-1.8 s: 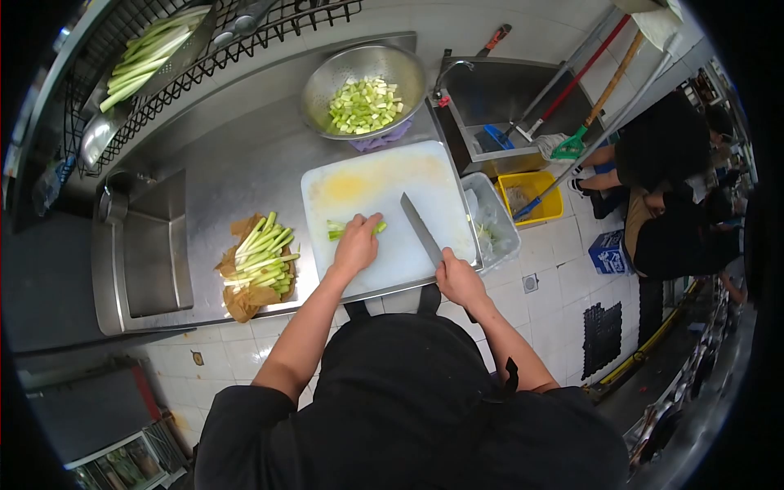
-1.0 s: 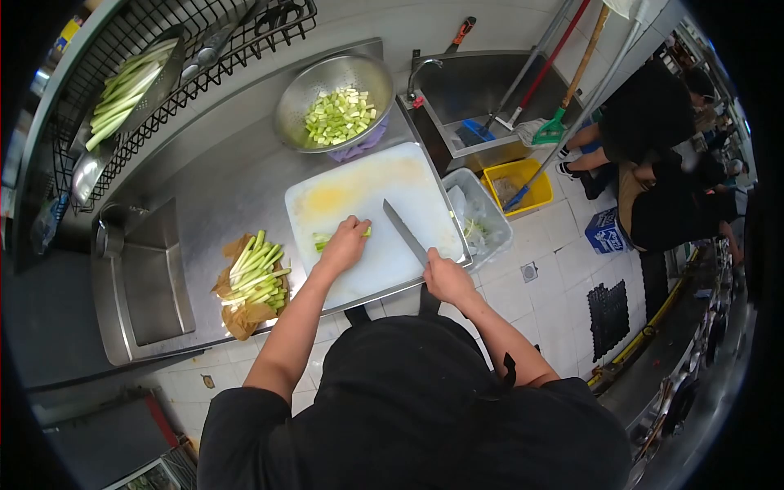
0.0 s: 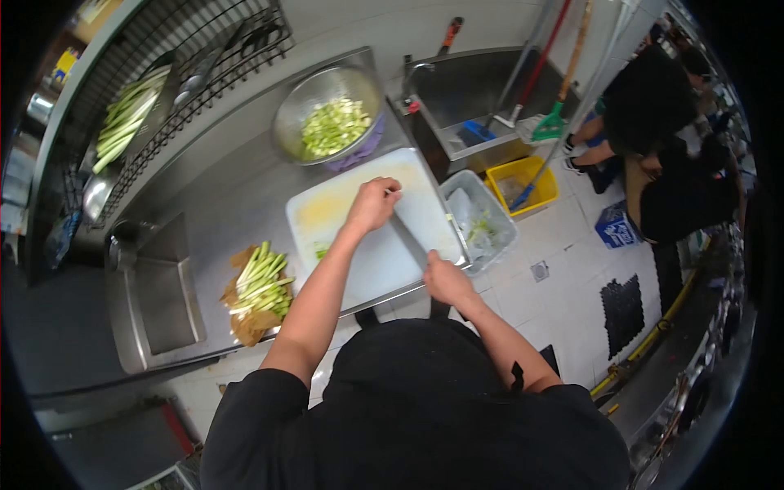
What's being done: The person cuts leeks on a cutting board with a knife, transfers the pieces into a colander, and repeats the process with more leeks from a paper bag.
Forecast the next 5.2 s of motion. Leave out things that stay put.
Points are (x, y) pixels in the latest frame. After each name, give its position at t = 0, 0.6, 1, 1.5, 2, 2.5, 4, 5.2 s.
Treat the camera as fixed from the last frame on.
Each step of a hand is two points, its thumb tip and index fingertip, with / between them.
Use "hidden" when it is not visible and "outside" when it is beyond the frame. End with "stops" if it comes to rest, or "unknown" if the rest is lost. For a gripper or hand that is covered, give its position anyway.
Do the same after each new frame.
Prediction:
kitchen knife: (414, 245) (416, 251) (418, 251) (408, 240) (403, 234) (402, 233) (405, 251) (418, 245)
bunch of green leek ends: (322, 252) (405, 214) hidden hidden hidden hidden hidden hidden
bunch of leek stalks: hidden hidden hidden (258, 260) (262, 259) (243, 240) (362, 246) (458, 176)
left hand: (398, 193)/(396, 184) (404, 219)/(406, 206) (406, 205)/(401, 193) (251, 278)/(247, 262) (260, 273)/(253, 259) (246, 239)/(241, 233) (371, 258)/(373, 247) (477, 180)/(469, 175)

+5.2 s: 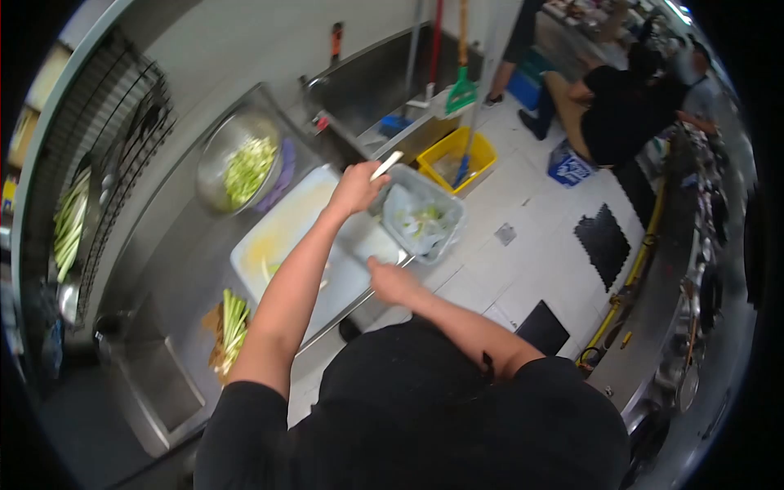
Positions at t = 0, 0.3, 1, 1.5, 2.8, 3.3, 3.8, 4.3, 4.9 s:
kitchen knife: (356, 255) (354, 251) (337, 254) (336, 256) (334, 267) (334, 249) (384, 223) (393, 231) (344, 261)
bunch of leek stalks: (371, 176) (298, 265) (321, 276) (320, 280) stops
thin curved leek stalk: (266, 269) (266, 269) (266, 269) (266, 269) (266, 269) (266, 269) (264, 274) (252, 277) (250, 285)
left hand: (387, 175)/(379, 172) (302, 246)/(300, 230) (329, 283)/(316, 266) (330, 278)/(320, 264) (331, 278)/(328, 263) (331, 278)/(327, 263) (267, 276)/(262, 267) (263, 276)/(256, 267) (322, 285)/(316, 269)
right hand: (378, 277)/(374, 262) (378, 273)/(379, 264) (362, 274)/(366, 268) (360, 278)/(364, 272) (369, 292)/(366, 284) (360, 267)/(360, 259) (403, 241)/(405, 231) (418, 239)/(418, 230) (371, 284)/(375, 278)

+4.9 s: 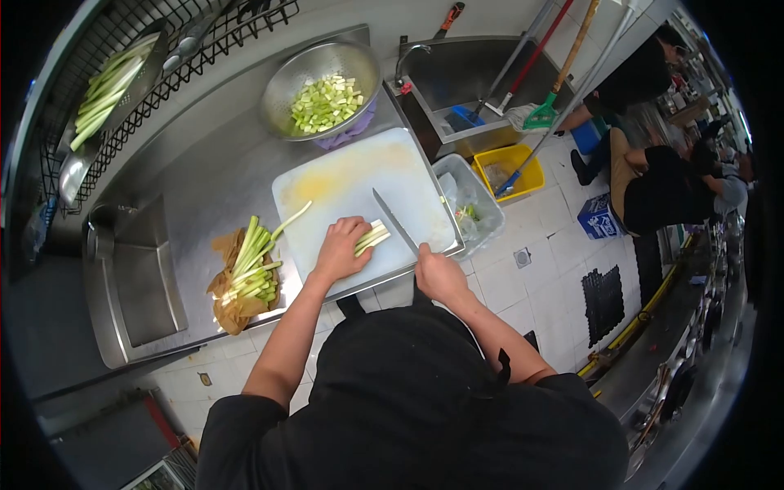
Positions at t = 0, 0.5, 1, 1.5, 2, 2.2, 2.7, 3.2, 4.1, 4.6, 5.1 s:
kitchen knife: (401, 229) (386, 242) (379, 234) (378, 241) (369, 239) (370, 232) (371, 252) (364, 240) (418, 215) stops
left hand: (368, 245)/(367, 227) (367, 246)/(370, 227) (368, 246)/(369, 228) (362, 250)/(357, 229) (361, 249)/(359, 231) (362, 251)/(356, 230) (357, 254)/(351, 236) (358, 255)/(350, 235) (339, 233)/(338, 231) (333, 231)/(329, 230) (340, 234)/(336, 230)
right hand: (420, 261)/(426, 257) (412, 281)/(414, 273) (401, 267)/(401, 261) (410, 277)/(409, 269) (397, 270)/(396, 264) (397, 265)/(396, 258) (403, 284)/(404, 278) (391, 270)/(393, 264) (438, 249)/(438, 238) stops

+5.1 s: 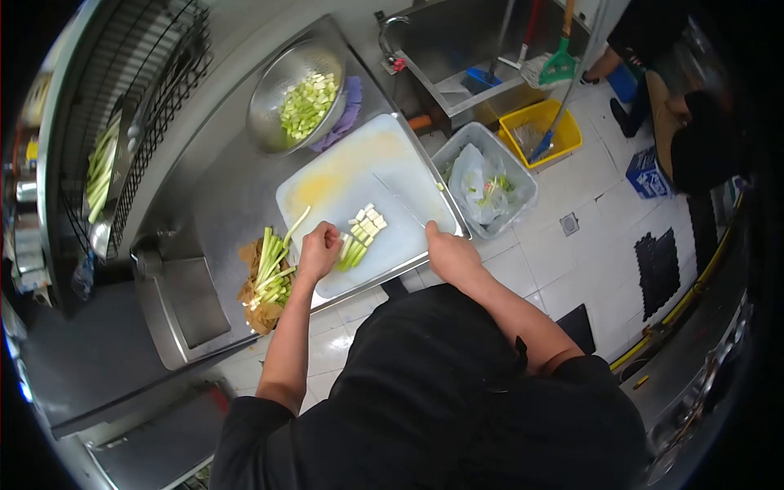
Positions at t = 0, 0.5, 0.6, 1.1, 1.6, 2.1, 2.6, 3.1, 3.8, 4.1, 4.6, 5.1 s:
kitchen knife: (408, 208) (408, 214) (409, 213) (406, 210) (360, 248) (357, 255) (355, 251) (352, 256) (345, 253) (361, 238) stops
bunch of leek stalks: (353, 251) (353, 251) (353, 251) (353, 251) (359, 249) (358, 251) (359, 252) (353, 254) (352, 255) (347, 259) (321, 260) (350, 229)
left hand: (339, 238)/(334, 234) (412, 168)/(408, 164) (441, 155)/(441, 148) (342, 241)/(333, 231) (353, 259)/(342, 247) (351, 260)/(341, 246) (351, 259)/(342, 246) (345, 267)/(333, 253) (345, 263)/(335, 253) (343, 268)/(332, 257) (318, 266)/(311, 258) (344, 239)/(338, 230)
right hand: (439, 246)/(437, 234) (435, 240)/(433, 233) (438, 238)/(434, 231) (440, 244)/(437, 233) (391, 275)/(395, 269) (391, 284)/(393, 275) (386, 277)/(385, 267) (386, 283)/(387, 273) (376, 274)/(374, 266) (389, 257)/(389, 249) (394, 262)/(394, 253) (395, 262)/(395, 254)

